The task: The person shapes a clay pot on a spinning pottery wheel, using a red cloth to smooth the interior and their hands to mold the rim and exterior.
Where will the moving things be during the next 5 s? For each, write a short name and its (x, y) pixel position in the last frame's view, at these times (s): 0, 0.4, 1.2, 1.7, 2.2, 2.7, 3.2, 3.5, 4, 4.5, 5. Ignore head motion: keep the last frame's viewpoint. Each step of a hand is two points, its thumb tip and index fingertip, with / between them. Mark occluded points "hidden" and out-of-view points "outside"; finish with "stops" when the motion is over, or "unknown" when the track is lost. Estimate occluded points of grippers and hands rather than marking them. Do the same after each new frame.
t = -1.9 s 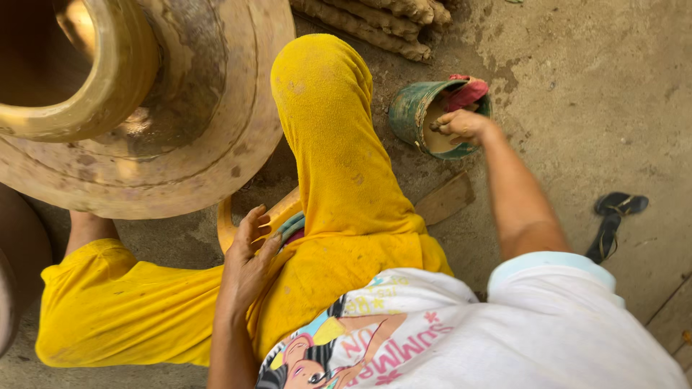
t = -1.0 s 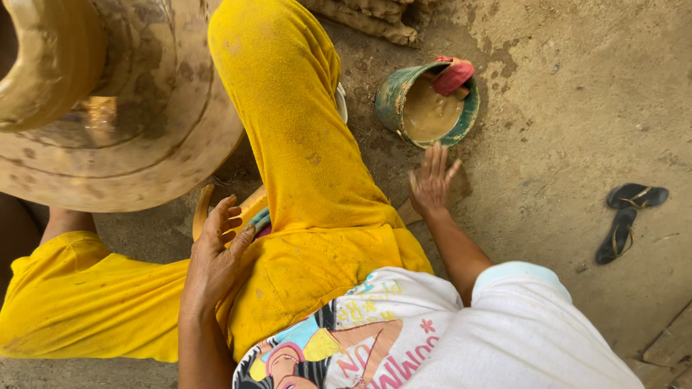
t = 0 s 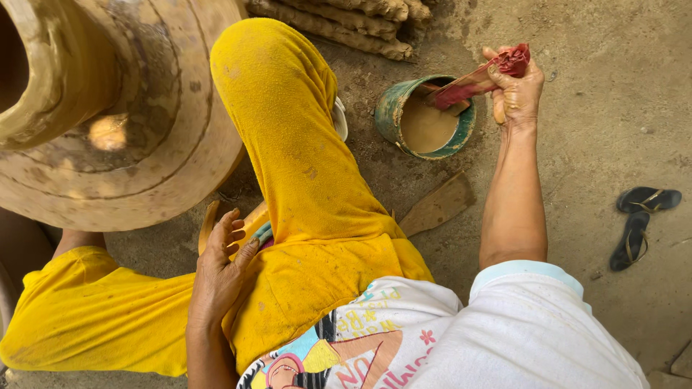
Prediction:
red cloth: (492, 73) (417, 122) (418, 122) (426, 123) (439, 124) (458, 127) (523, 106) (512, 85) (563, 42) outside outside
left hand: (257, 240)/(235, 210) (255, 243)/(232, 214) (260, 243)/(236, 212) (259, 245)/(235, 214) (254, 245)/(232, 211) (319, 188)/(307, 113) (549, 99)/(538, 94) (546, 90)/(544, 79) (606, 31)/(600, 8) outside outside
right hand: (492, 63)/(504, 48) (429, 134)/(409, 119) (415, 116)/(415, 113) (427, 117)/(424, 116) (425, 91)/(414, 88) (502, 71)/(492, 78) (513, 95)/(580, 92) (460, 124)/(462, 111) (422, 127)/(435, 103) (441, 132)/(442, 117) outside

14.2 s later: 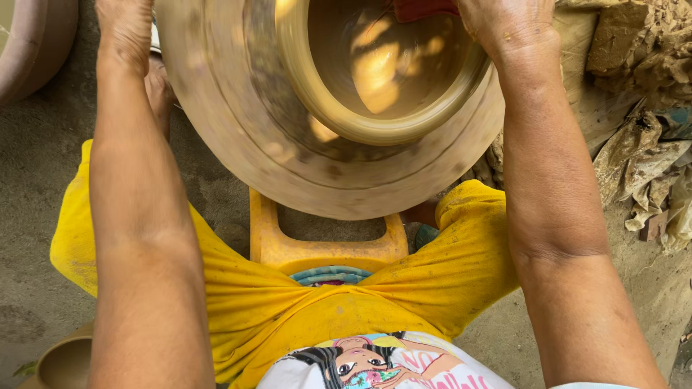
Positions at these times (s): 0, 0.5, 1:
left hand: (168, 5)/(137, 3) (384, 236)/(382, 226) (386, 244)/(379, 230)

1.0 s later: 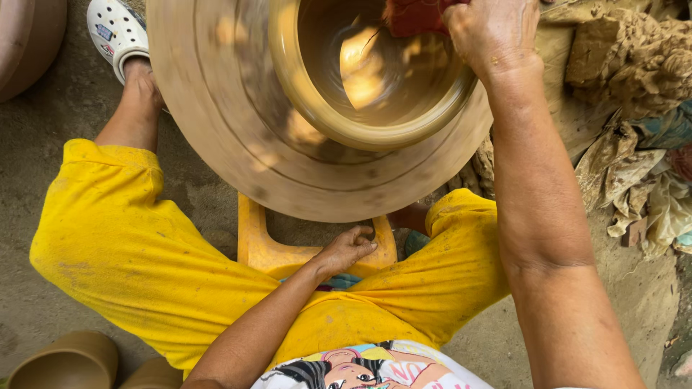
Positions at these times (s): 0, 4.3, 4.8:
left hand: (376, 244)/(368, 231) (378, 257)/(372, 241) (285, 153)/(273, 139)

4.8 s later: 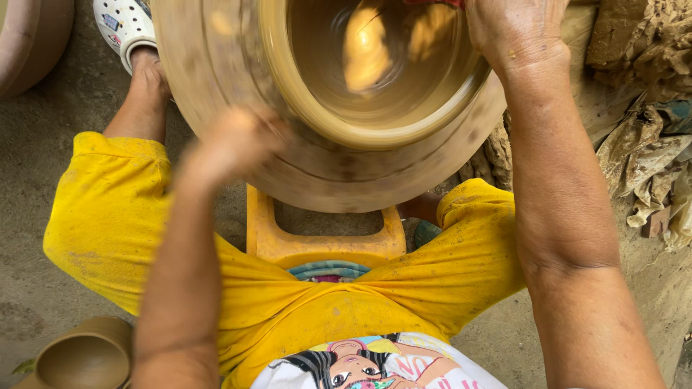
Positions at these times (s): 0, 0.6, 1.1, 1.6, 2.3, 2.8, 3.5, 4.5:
red cloth: hidden outside outside outside (462, 3) (459, 7) outside (449, 7)
round pottery wheel: (333, 45) (333, 44) (334, 42) (334, 43) (337, 43) (337, 43) (337, 43) (339, 32)
wet clay pot: hidden (381, 40) (377, 42) (383, 41) (376, 36) (377, 44) (369, 35) (366, 29)
left hand: (287, 142)/(276, 129) (378, 234)/(375, 231) (371, 261)/(365, 256) (239, 146)/(221, 168) (369, 238)/(363, 220) (372, 240)/(363, 219) (373, 241)/(362, 221) outside

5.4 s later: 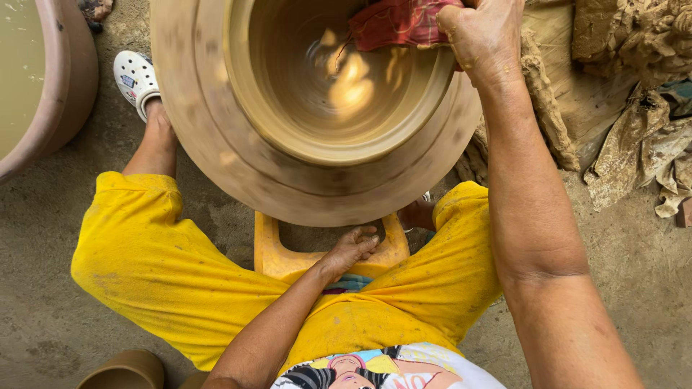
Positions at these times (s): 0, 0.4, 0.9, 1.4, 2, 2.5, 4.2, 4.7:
red cloth: (400, 24) (400, 27) (390, 25) (442, 7) (405, 13) (402, 26) hidden hidden
right hand: (454, 20)/(462, 26) (450, 6)/(454, 24) (440, 6)/(445, 27) outside outside (442, 5)/outside unknown

